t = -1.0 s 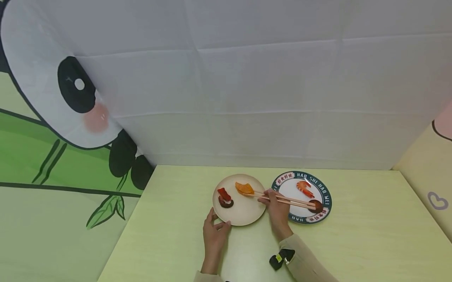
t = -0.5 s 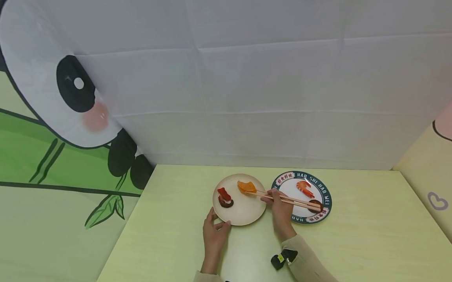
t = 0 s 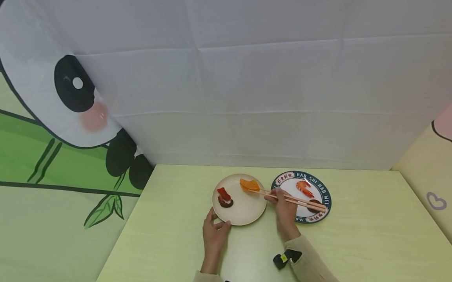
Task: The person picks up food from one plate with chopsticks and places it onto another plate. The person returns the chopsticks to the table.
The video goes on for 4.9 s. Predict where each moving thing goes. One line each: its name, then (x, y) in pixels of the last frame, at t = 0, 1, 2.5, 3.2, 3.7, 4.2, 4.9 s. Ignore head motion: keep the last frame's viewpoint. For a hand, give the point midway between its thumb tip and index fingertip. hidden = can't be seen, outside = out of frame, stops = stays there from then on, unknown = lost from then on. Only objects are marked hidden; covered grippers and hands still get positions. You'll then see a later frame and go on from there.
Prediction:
pair of wooden chopsticks: (287, 200) (295, 201) (307, 203) (314, 206) (321, 207) (326, 208) (334, 210)
orange wedge-shaped food piece: (249, 186) (256, 185) (265, 185) (272, 185) (278, 185) (282, 185) (289, 185)
right hand: (268, 188) (275, 188) (287, 188) (294, 191) (299, 191) (304, 192) (311, 192)

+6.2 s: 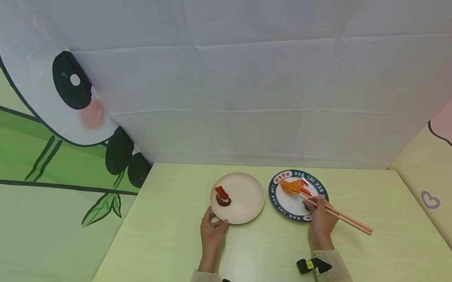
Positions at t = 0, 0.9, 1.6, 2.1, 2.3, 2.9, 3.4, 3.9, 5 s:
pair of wooden chopsticks: (331, 211) (329, 211) (326, 211) (325, 210) stops
right hand: (309, 194) (308, 193) (304, 193) (303, 193) stops

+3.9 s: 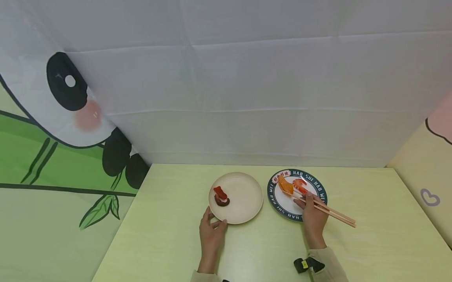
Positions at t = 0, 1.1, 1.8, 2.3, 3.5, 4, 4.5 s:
pair of wooden chopsticks: (321, 208) (320, 208) (322, 209) (324, 209) (331, 211) (330, 210) (323, 210)

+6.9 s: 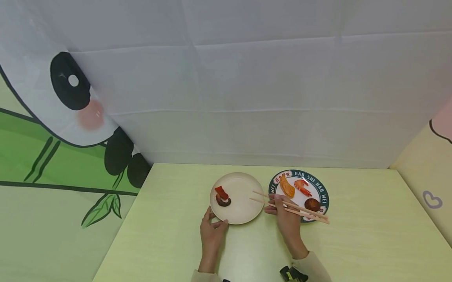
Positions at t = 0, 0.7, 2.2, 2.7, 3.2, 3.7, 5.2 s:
pair of wooden chopsticks: (290, 208) (282, 208) (263, 204) (258, 204) (257, 203) (253, 202) (249, 200)
right hand: (266, 194) (257, 196) (240, 195) (236, 195) (234, 194) (231, 195) (229, 194)

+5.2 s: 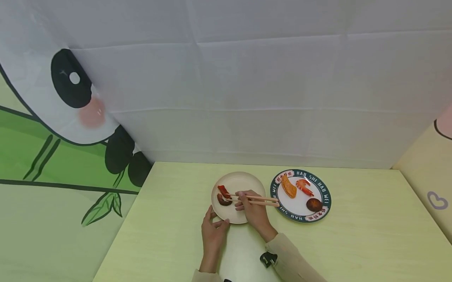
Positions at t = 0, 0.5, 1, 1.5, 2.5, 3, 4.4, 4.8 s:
pair of wooden chopsticks: (251, 200) (250, 199) (251, 198) (257, 198) (268, 200) (277, 200) (293, 203) (297, 205)
red-brown meat piece: (224, 192) (225, 191) (226, 192) (228, 192) (236, 191) (242, 190) (255, 188) (258, 189)
right hand: (231, 193) (230, 193) (231, 193) (236, 192) (246, 192) (254, 191) (269, 193) (273, 193)

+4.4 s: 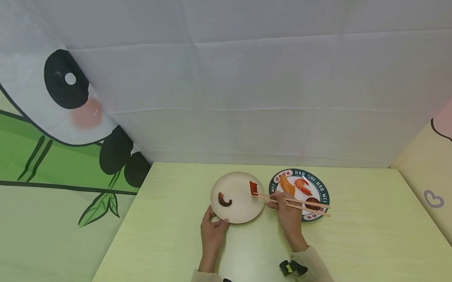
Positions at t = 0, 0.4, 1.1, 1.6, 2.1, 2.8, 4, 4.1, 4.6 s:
pair of wooden chopsticks: (292, 203) (296, 204) (304, 206) (310, 208) (317, 210) (327, 214) (342, 220) (344, 221) (349, 223)
red-brown meat piece: (254, 188) (256, 188) (264, 189) (269, 190) (275, 191) (283, 193) (295, 193) (296, 194) (300, 195)
right hand: (268, 192) (272, 192) (279, 194) (285, 195) (291, 196) (300, 198) (314, 202) (314, 202) (317, 203)

